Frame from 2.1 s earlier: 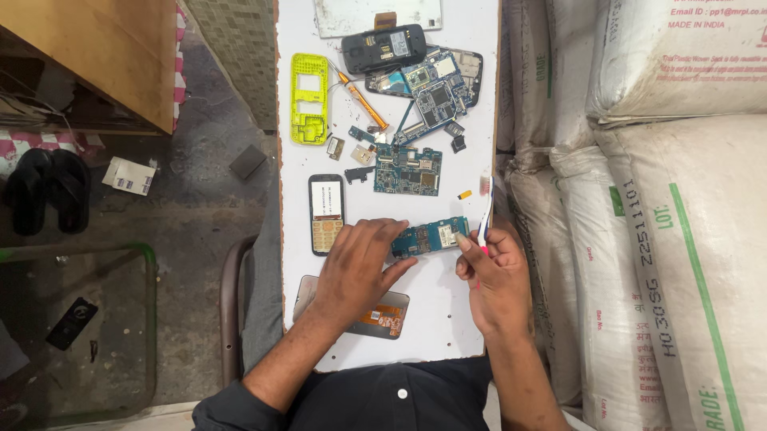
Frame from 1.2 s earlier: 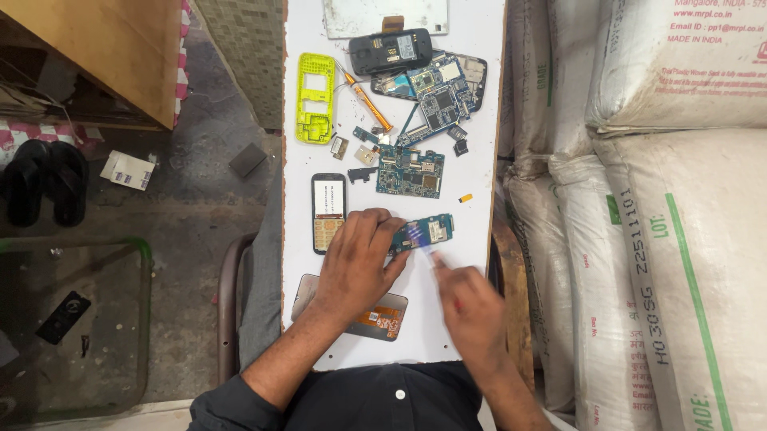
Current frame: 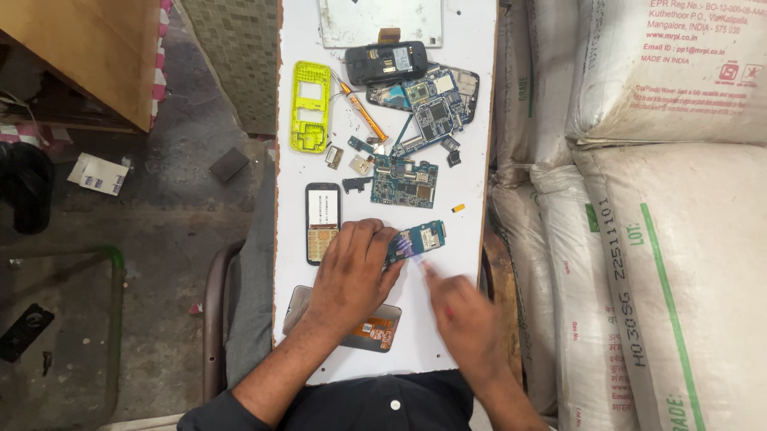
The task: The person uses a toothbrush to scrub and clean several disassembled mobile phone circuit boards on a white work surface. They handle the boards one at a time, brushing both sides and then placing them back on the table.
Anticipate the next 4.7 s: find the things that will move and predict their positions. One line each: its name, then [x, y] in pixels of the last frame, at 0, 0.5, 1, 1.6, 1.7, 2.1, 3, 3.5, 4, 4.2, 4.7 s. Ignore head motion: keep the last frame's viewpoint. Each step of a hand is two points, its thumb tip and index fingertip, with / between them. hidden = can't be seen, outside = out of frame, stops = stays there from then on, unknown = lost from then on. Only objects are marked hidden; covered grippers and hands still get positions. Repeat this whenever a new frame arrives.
blue and pink toothbrush: [424, 267] [431, 274] [430, 266] [444, 262] [435, 263] [429, 262] [431, 263] [442, 261] [445, 260] [442, 262] [450, 259]
right hand: [434, 287]/[427, 269] [437, 297]/[436, 273] [430, 290]/[434, 263] [446, 286]/[447, 261] [441, 285]/[441, 268] [431, 283]/[432, 263] [439, 281]/[435, 269] [443, 282]/[444, 269] [444, 281]/[445, 255] [442, 281]/[440, 259] [449, 281]/[449, 259]

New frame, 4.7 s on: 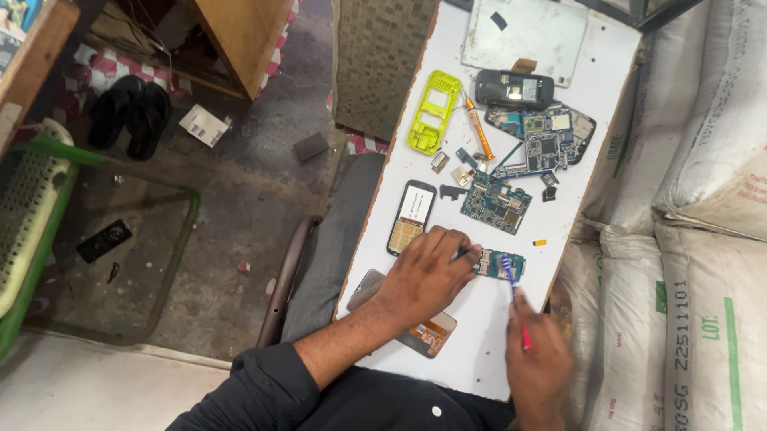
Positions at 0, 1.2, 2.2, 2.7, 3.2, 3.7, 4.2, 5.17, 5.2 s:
blue and pink toothbrush: [516, 295] [538, 312] [501, 272] [500, 265] [536, 270] [498, 285] [488, 294] [527, 285] [521, 286]
narrow teal circuit board: [494, 263] [500, 271] [498, 237] [503, 231] [512, 202] stops
wide dark green circuit board: [495, 202] [502, 212] [460, 213] [448, 231] [480, 256] [488, 246] [492, 245] [488, 253] [490, 253]
left hand: [468, 279]/[476, 254] [478, 244]/[491, 213] [444, 245]/[437, 202] [432, 261]/[419, 223] [464, 285]/[471, 246] [472, 272]/[479, 244] [471, 270]/[479, 243] [468, 275]/[475, 247] [468, 275]/[476, 247]
right hand: [509, 316]/[515, 294] [534, 325]/[534, 312] [499, 284]/[500, 274] [502, 274]/[492, 273] [532, 278]/[540, 257] [504, 309]/[498, 293] [497, 321]/[494, 301] [514, 311]/[514, 286] [516, 310]/[516, 286]

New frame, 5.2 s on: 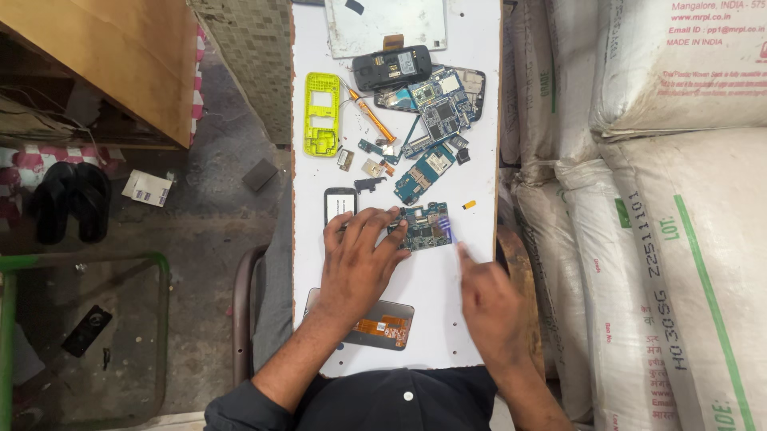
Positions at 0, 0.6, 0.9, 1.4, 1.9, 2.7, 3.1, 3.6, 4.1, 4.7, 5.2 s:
blue and pink toothbrush: [460, 249] [424, 257] [419, 254] [414, 256] [416, 257] [431, 263] [419, 271] [422, 274] [440, 265] [432, 265] [454, 240]
left hand: [406, 255]/[403, 227] [404, 257]/[397, 207] [405, 259]/[381, 199] [405, 257]/[388, 204] [405, 257]/[390, 207] [406, 260]/[385, 204] [412, 272]/[397, 214] [414, 280]/[399, 223] [416, 281]/[400, 224] [410, 268]/[402, 226] [404, 259]/[401, 228]
right hand: [463, 274]/[454, 251] [438, 280]/[428, 252] [432, 276]/[420, 250] [427, 276]/[413, 252] [433, 272]/[414, 254] [436, 285]/[429, 262] [429, 294]/[422, 267] [433, 296]/[423, 269] [449, 283]/[442, 277] [442, 280]/[439, 277] [454, 258]/[450, 250]

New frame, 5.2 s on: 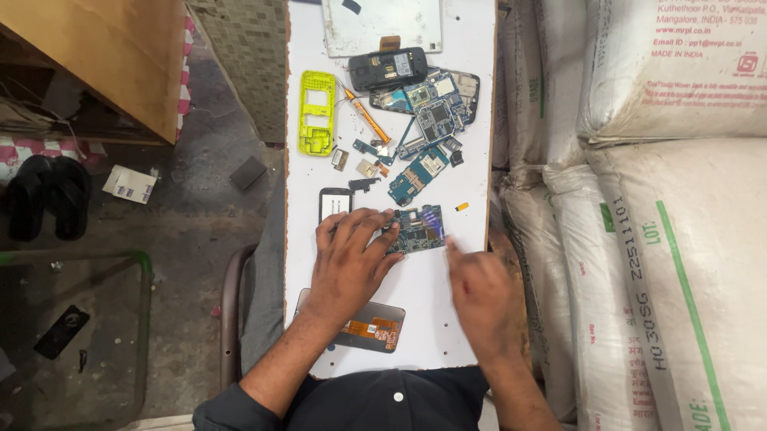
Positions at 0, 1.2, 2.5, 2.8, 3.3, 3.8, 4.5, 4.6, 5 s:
blue and pink toothbrush: [448, 242] [458, 254] [473, 244] [468, 261] [483, 272] [452, 237] [459, 228] [436, 244] [474, 237]
right hand: [448, 260]/[444, 251] [455, 277]/[455, 263] [472, 263]/[471, 244] [473, 279]/[469, 265] [490, 289]/[484, 273] [456, 254]/[453, 244] [457, 253]/[456, 234] [447, 260]/[441, 246] [472, 258]/[471, 247]

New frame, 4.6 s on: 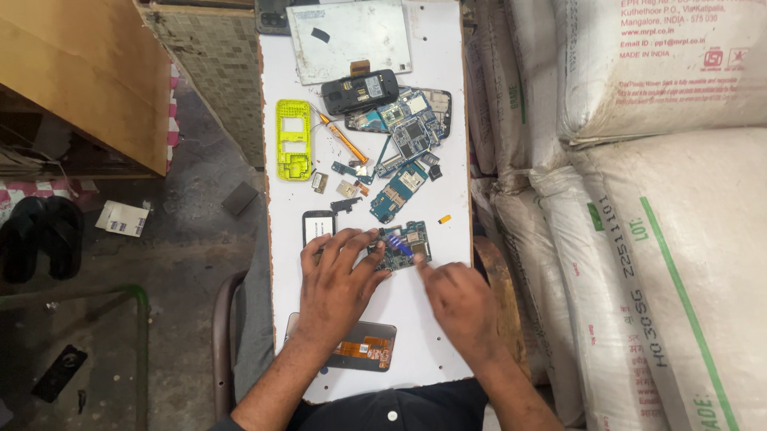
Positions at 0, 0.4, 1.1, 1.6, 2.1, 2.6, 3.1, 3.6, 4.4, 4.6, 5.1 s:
blue and pink toothbrush: [418, 259] [456, 249] [427, 277] [423, 283] [428, 284] [466, 260] [446, 258] [447, 272] [437, 286] [456, 273] [463, 269]
right hand: [431, 274]/[424, 261] [455, 269]/[454, 259] [429, 291]/[430, 293] [426, 298]/[427, 300] [434, 297]/[439, 307] [465, 275]/[464, 267] [450, 278]/[447, 260] [451, 291]/[449, 277] [434, 300]/[437, 302] [455, 288]/[455, 285] [460, 288]/[462, 272]

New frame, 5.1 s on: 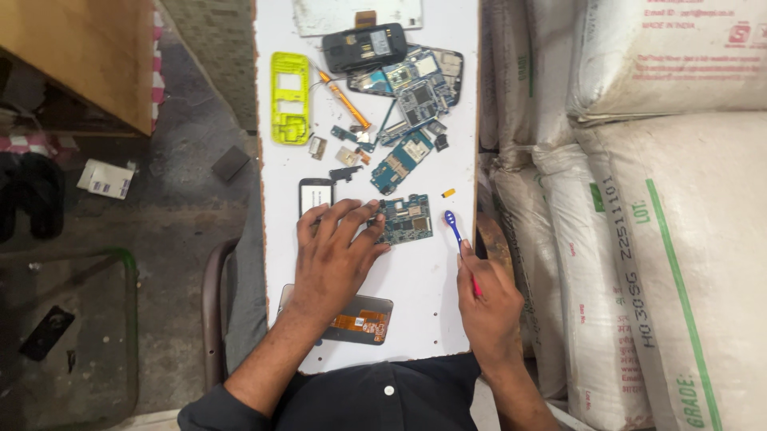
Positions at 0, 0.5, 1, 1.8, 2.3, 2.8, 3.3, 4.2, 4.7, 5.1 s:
blue and pink toothbrush: [464, 245] [406, 264] [392, 258] [406, 251] [432, 262] [420, 249] [399, 239] [418, 238] [400, 255] [411, 250]
wide dark green circuit board: [400, 220] [396, 219] [394, 222] [394, 222] [394, 223] [395, 220] [394, 222] [404, 241] [403, 233] [399, 230]
left hand: [385, 250]/[380, 222] [382, 252]/[375, 203] [382, 254]/[359, 194] [383, 254]/[365, 198] [383, 253]/[367, 201] [381, 252]/[367, 199] [382, 252]/[366, 201] [382, 256]/[352, 188] [381, 254]/[368, 192] [382, 256]/[362, 193]
right hand: [460, 265]/[463, 248] [410, 280]/[411, 272] [400, 275]/[392, 256] [412, 267]/[406, 258] [434, 279]/[434, 274] [426, 264]/[422, 254] [407, 258]/[398, 241] [418, 258]/[416, 235] [405, 275]/[398, 253] [418, 269]/[410, 251]

